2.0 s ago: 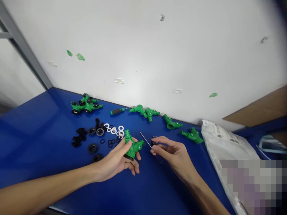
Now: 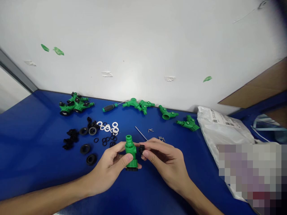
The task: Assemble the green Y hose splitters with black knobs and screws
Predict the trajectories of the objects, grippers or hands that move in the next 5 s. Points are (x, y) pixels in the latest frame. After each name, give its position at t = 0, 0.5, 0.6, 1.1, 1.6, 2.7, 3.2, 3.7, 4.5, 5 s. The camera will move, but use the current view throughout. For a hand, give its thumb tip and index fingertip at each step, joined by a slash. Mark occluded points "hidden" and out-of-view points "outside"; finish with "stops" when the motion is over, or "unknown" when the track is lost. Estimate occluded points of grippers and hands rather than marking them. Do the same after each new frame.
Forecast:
green Y hose splitter: (131, 153) (132, 158) (133, 160) (134, 165) (132, 159) (132, 158) (132, 159) (131, 160) (129, 154) (130, 157)
black knob: (142, 151) (139, 156) (139, 156) (140, 160) (140, 154) (137, 156) (136, 154) (134, 153) (129, 147) (130, 150)
left hand: (136, 154)/(142, 149) (135, 152)/(142, 156) (136, 152)/(143, 159) (136, 152)/(147, 165) (136, 157)/(143, 156) (138, 163)/(144, 146) (133, 157)/(138, 147) (136, 158)/(137, 150) (130, 144)/(129, 147) (131, 149)/(131, 149)
right hand: (142, 151)/(136, 144) (144, 153)/(136, 152) (145, 155)/(137, 154) (148, 158)/(136, 161) (140, 156)/(136, 148) (140, 160)/(130, 153) (139, 154)/(134, 154) (138, 156)/(129, 151) (160, 136)/(157, 135) (159, 141)/(156, 141)

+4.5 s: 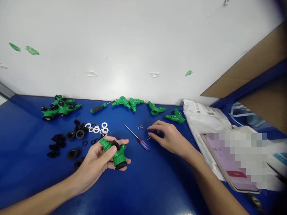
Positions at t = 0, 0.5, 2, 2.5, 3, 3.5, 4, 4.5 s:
green Y hose splitter: (117, 153) (117, 156) (121, 165) (120, 164) (119, 164) (118, 163) (118, 161) (117, 160)
black knob: (116, 146) (117, 149) (125, 164) (124, 162) (123, 162) (123, 162) (122, 159) (122, 158)
small silver screw: hidden (149, 137) (128, 165) (127, 164) (126, 163) (126, 162) (126, 158) (125, 158)
left hand: (117, 143)/(117, 146) (118, 148)/(118, 148) (126, 170)/(129, 166) (124, 167)/(128, 163) (125, 167)/(128, 162) (124, 166)/(128, 161) (124, 163)/(126, 159) (123, 159)/(126, 156)
right hand: (149, 132)/(146, 130) (148, 136)/(146, 137) (129, 164)/(126, 169) (129, 163)/(126, 168) (126, 162)/(124, 168) (130, 160)/(127, 167) (128, 159)/(127, 161) (128, 158)/(124, 158)

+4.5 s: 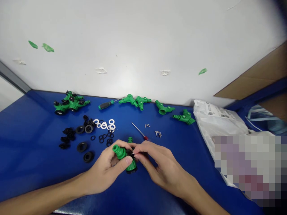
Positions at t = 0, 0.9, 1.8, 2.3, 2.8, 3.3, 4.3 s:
green Y hose splitter: (126, 156) (126, 158) (126, 158) (126, 159) (127, 160) (127, 161) (120, 147)
black knob: (130, 154) (131, 157) (132, 157) (131, 158) (131, 159) (132, 160) (124, 146)
small silver screw: (133, 155) (135, 156) (135, 157) (135, 158) (135, 158) (136, 159) (127, 144)
red and purple handled screwdriver: (145, 137) (145, 137) (145, 137) (145, 137) (145, 137) (145, 137) (153, 127)
left hand: (131, 156)/(134, 153) (133, 160)/(135, 157) (133, 160)/(135, 156) (133, 163)/(135, 158) (134, 163)/(136, 160) (133, 165)/(136, 161) (124, 148)/(126, 144)
right hand: (137, 155)/(133, 154) (137, 157)/(135, 160) (136, 161)/(132, 156) (137, 160)/(137, 165) (137, 159)/(135, 164) (137, 160)/(136, 165) (160, 130)/(159, 128)

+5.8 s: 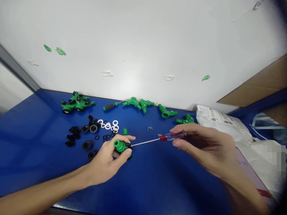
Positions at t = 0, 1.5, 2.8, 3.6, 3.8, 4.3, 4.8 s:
red and purple handled screwdriver: (161, 139) (163, 145) (158, 144) (162, 150) (164, 148) (164, 148) (165, 150)
left hand: (130, 148)/(130, 146) (129, 152)/(130, 148) (127, 146)/(126, 143) (128, 151)/(129, 148) (130, 152)/(130, 149) stops
right hand: (169, 137)/(170, 135) (165, 144)/(168, 148) (159, 147)/(162, 144) (164, 146)/(170, 158) (165, 149)/(167, 145) (166, 148)/(168, 148) (172, 146)/(169, 151)

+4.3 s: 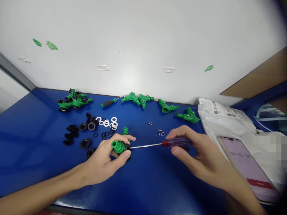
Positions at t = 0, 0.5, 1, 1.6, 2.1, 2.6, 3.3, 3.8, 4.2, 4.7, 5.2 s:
green Y hose splitter: (122, 147) (122, 147) (126, 156) (125, 152) (125, 151) (125, 150) (124, 151) (127, 155) (126, 151) (125, 138) (126, 156)
black knob: (128, 148) (128, 146) (132, 154) (131, 149) (130, 150) (130, 147) (130, 149) (131, 154) (128, 152) hidden hidden
red and purple handled screwdriver: (163, 144) (164, 146) (167, 147) (165, 146) (165, 150) (166, 146) (166, 147) (161, 129) (146, 134) (139, 129) (139, 129)
left hand: (128, 150)/(129, 147) (130, 150)/(130, 146) (134, 157)/(136, 153) (134, 152)/(135, 148) (132, 154)/(132, 149) (132, 151)/(134, 145) (132, 153)/(135, 149) (132, 160)/(134, 154) (136, 164)/(129, 148) (124, 136)/(132, 136) (130, 147)/(128, 139)
right hand: (166, 144)/(167, 144) (171, 142)/(169, 147) (174, 139)/(172, 142) (168, 143)/(168, 145) (166, 146)/(175, 157) (167, 149)/(170, 146) (165, 147)/(168, 150) (161, 127)/(163, 132) (148, 132)/(151, 135) (63, 148)/(57, 152) (83, 129)/(74, 129)

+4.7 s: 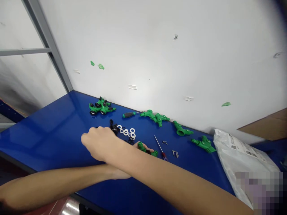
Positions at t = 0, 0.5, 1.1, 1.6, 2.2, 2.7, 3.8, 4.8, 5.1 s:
green Y hose splitter: (146, 150) (149, 166) (147, 159) (146, 159) (148, 164) (148, 162) (146, 159) stops
black knob: hidden hidden (148, 163) (151, 166) (155, 172) (154, 171) (151, 165) (145, 157) (145, 157)
black knob: hidden (121, 129) (161, 155) (157, 154) (158, 157) stops
left hand: (146, 148)/(153, 150) (154, 158)/(150, 151) (156, 169)/(150, 142) (154, 172)/(153, 143) (149, 172)/(157, 144) (150, 172)/(155, 141) (157, 175)/(152, 143) (158, 166)/(152, 147) (158, 166)/(152, 147)
right hand: (95, 145)/(89, 147) (123, 134)/(115, 132) (157, 162)/(159, 153) (155, 160)/(156, 151) (154, 162)/(157, 161) (154, 159)/(157, 153) (155, 160)/(155, 152) (168, 145)/(165, 141) (167, 143)/(164, 145)

